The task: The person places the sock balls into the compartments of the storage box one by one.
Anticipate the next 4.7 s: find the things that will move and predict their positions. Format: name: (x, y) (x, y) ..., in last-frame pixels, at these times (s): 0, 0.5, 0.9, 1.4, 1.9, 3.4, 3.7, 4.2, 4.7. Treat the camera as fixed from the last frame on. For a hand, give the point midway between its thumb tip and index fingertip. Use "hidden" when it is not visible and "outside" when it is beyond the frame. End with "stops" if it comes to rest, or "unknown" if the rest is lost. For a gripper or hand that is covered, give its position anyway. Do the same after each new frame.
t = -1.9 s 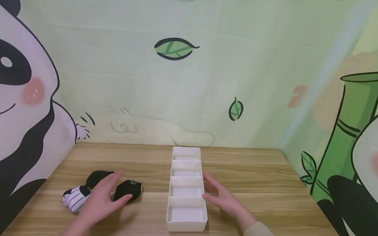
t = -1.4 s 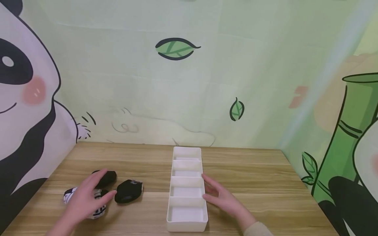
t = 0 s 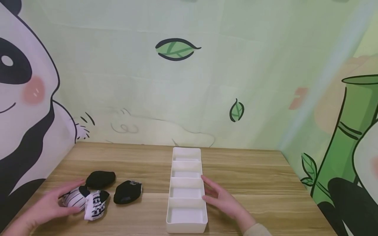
white striped sock ball: (75, 199) (75, 200) (76, 201) (76, 201) (77, 201) (85, 189) (96, 185) (112, 180) (130, 180)
left hand: (90, 188) (90, 191) (89, 192) (88, 192) (89, 192) (93, 182) (102, 178) (117, 174) (134, 173)

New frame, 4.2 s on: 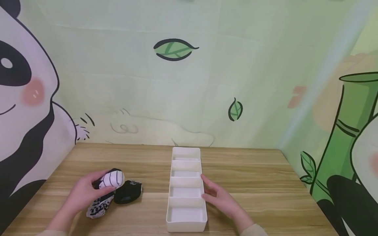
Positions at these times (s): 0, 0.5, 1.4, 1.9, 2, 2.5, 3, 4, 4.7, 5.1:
white striped sock ball: (111, 180) (129, 179) (156, 171) (166, 165) (168, 163) (175, 155) (181, 147) (183, 149) (185, 153) (187, 152)
left hand: (117, 174) (134, 173) (158, 166) (167, 160) (168, 159) (176, 151) (181, 144) (181, 146) stops

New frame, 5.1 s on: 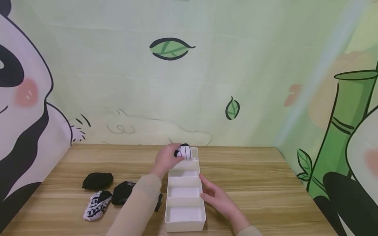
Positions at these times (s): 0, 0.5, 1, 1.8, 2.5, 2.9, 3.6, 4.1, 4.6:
left hand: (181, 148) (181, 152) (181, 151) (174, 151) (167, 156) (153, 161) (132, 169) (121, 178) (112, 181)

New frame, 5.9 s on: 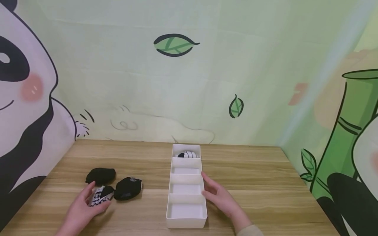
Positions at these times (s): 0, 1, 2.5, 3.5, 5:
white sock ball with black lettering: (101, 197) (100, 196) (101, 185) (122, 177) (159, 168)
left hand: (108, 185) (106, 188) (106, 179) (124, 172) (158, 163)

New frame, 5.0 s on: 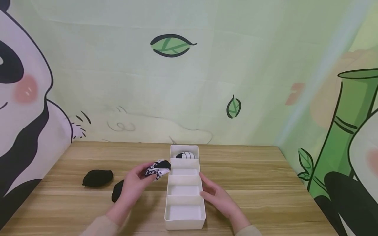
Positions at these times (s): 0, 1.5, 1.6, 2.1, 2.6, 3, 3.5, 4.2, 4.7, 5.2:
white sock ball with black lettering: (157, 169) (181, 164) (182, 164) (185, 168) (182, 171) stops
left hand: (156, 165) (179, 158) (179, 159) (183, 162) (184, 163) (182, 163) (175, 161) (164, 158) (152, 160) (141, 163)

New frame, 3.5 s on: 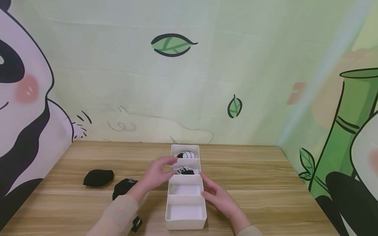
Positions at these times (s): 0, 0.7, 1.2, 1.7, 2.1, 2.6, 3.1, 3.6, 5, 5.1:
left hand: (176, 161) (164, 158) (153, 159) (142, 163) (135, 167) (134, 175) (134, 179) (134, 182) (136, 180) (137, 180)

